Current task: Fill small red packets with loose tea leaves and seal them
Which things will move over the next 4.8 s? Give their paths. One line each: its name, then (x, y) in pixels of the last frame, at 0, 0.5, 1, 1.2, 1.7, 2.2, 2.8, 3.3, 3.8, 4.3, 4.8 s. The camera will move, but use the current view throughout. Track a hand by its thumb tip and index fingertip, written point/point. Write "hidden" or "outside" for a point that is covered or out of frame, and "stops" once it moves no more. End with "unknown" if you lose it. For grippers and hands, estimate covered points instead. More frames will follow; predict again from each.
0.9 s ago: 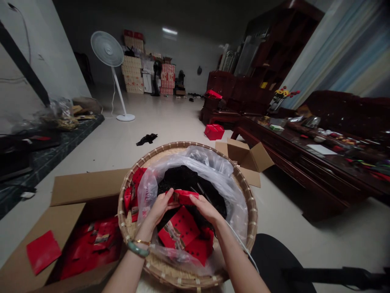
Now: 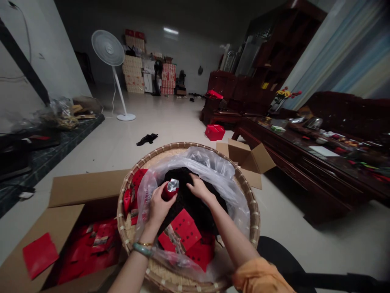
small red tea packet: (171, 190) (168, 188) (167, 191) (169, 191) (170, 192) (180, 189) (178, 192) (176, 192) (176, 192) stops
black corded handheld heat sealer: (211, 208) (211, 208) (211, 208) (211, 208) (211, 208) hidden hidden hidden hidden hidden (197, 193)
handful of dark tea leaves: hidden hidden hidden (186, 178) (188, 186) (196, 177) (186, 183) hidden hidden hidden hidden
left hand: (174, 193)/(168, 181) (172, 192)/(164, 182) (172, 194)/(164, 184) (173, 194)/(166, 184) (174, 196)/(167, 185) (182, 194)/(178, 183) (181, 196)/(177, 184) (179, 194)/(172, 183) (181, 195)/(174, 183) (181, 196)/(175, 184) (183, 196)/(178, 185)
right hand: (187, 183)/(188, 174) (179, 193)/(183, 177) (181, 193)/(181, 177) (182, 182)/(184, 171) (194, 180)/(188, 179) (204, 170)/(198, 170) (191, 179)/(187, 174) (198, 179)/(194, 177) (198, 182)/(194, 178) (196, 175)/(192, 177) (196, 185)/(193, 185)

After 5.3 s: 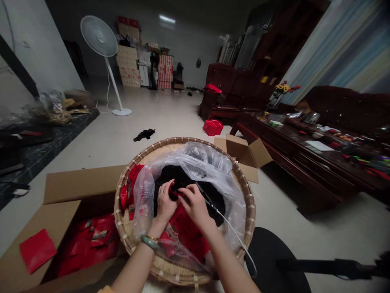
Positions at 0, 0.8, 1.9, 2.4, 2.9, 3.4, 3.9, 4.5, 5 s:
small red tea packet: (174, 192) (180, 193) (184, 196) (185, 197) (182, 195) (179, 203) (176, 200) (177, 201) (180, 203)
black corded handheld heat sealer: (206, 198) (206, 198) hidden hidden hidden hidden (198, 193) (199, 192) (191, 191)
left hand: (178, 193)/(174, 180) (183, 195)/(180, 190) (188, 207)/(187, 198) (182, 213)/(186, 205) (182, 208)/(184, 199) (181, 190)/(182, 193) (182, 191)/(182, 191) (183, 197)/(182, 194) (187, 201)/(185, 198)
right hand: (182, 198)/(178, 191) (187, 190)/(184, 187) (184, 191)/(185, 191) (190, 186)/(190, 181) (186, 190)/(188, 194) (185, 192)/(187, 195) (197, 197)/(198, 187) (203, 200)/(203, 193) (195, 194)/(193, 190)

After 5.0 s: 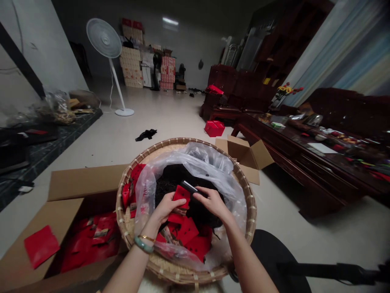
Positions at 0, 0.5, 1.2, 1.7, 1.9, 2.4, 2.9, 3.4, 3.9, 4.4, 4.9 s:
small red tea packet: (180, 202) (181, 206) (180, 211) (178, 206) (178, 206) (178, 206) (180, 200) (178, 197) (181, 205) (184, 201) (93, 211)
left hand: (187, 200)/(185, 197) (189, 204)/(187, 200) (183, 189)/(186, 189) (182, 184)/(185, 185) (182, 183)/(185, 185) (182, 184)/(184, 185) (185, 196)/(188, 195) (183, 193)/(184, 189) (184, 189)/(184, 192) (177, 185)/(182, 187) (178, 222)/(178, 217)
right hand: (196, 193)/(193, 189) (192, 199)/(192, 199) (192, 199)/(191, 199) (190, 194)/(189, 191) (189, 193)/(189, 191) (189, 195)/(189, 192) (195, 190)/(193, 199) (200, 195)/(202, 191) (188, 191)/(188, 195) (194, 188)/(195, 191) (179, 179)/(175, 172)

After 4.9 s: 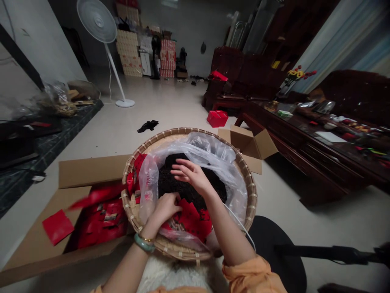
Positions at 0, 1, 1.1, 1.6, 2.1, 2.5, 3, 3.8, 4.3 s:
small red tea packet: (186, 214) (174, 192) (176, 192) (180, 194) (178, 197) (177, 196) (179, 195) (177, 194) (183, 188)
black corded handheld heat sealer: hidden (203, 177) (202, 177) (206, 185) stops
left hand: (180, 207)/(180, 203) (176, 180)/(174, 178) (178, 181)/(177, 178) (182, 183)/(180, 182) (180, 179)/(177, 178) (180, 180)/(177, 178) (182, 184)/(182, 180) (175, 177)/(179, 183) (183, 193)/(183, 175)
right hand: (179, 167)/(176, 161) (201, 184)/(195, 179) (201, 182)/(196, 175) (189, 188)/(185, 176) (188, 190)/(183, 176) (188, 191)/(182, 177) (188, 185)/(187, 184) (186, 186)/(178, 188) (186, 182)/(179, 186)

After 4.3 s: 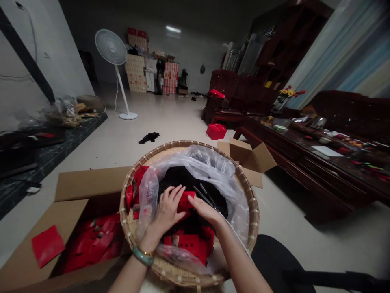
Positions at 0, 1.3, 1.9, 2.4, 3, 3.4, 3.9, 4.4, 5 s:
small red tea packet: (185, 203) (167, 192) (165, 192) (165, 192) (173, 196) stops
handful of dark tea leaves: hidden hidden (180, 180) (183, 188) (191, 184) (184, 186) (177, 188) hidden hidden
left hand: (183, 208)/(184, 188) (173, 195)/(163, 185) (171, 195)/(161, 186) (171, 195)/(161, 186) (176, 199)/(170, 188) (175, 201)/(171, 188) (175, 200)/(170, 188) (178, 198)/(170, 187) (178, 199)/(173, 186)
right hand: (187, 197)/(179, 201) (176, 186)/(177, 172) (178, 183)/(177, 177) (188, 181)/(183, 181) (198, 176)/(192, 175) (191, 179)/(184, 175) (182, 186)/(175, 180) (194, 182)/(191, 175) (190, 184)/(185, 180)

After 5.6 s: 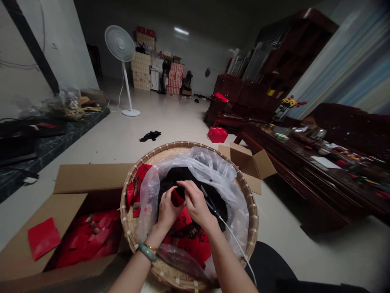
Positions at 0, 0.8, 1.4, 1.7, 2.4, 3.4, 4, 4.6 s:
small red tea packet: (177, 196) (179, 196) (180, 197) (181, 206) (180, 208) (178, 206) (178, 207) (181, 211)
black corded handheld heat sealer: (210, 203) (210, 203) (210, 203) (210, 203) (210, 203) (203, 199) (202, 196) (191, 200)
left hand: (180, 199)/(175, 188) (184, 199)/(176, 186) (186, 203)/(178, 190) (181, 195)/(181, 196) (184, 199)/(183, 196) (184, 202)/(183, 199) (184, 202)/(182, 199) (188, 208)/(187, 204)
right hand: (187, 193)/(176, 183) (189, 188)/(186, 181) (185, 194)/(183, 189) (186, 193)/(185, 188) (184, 197)/(185, 200) (205, 208)/(205, 198) (206, 205)/(203, 192) (193, 204)/(193, 201)

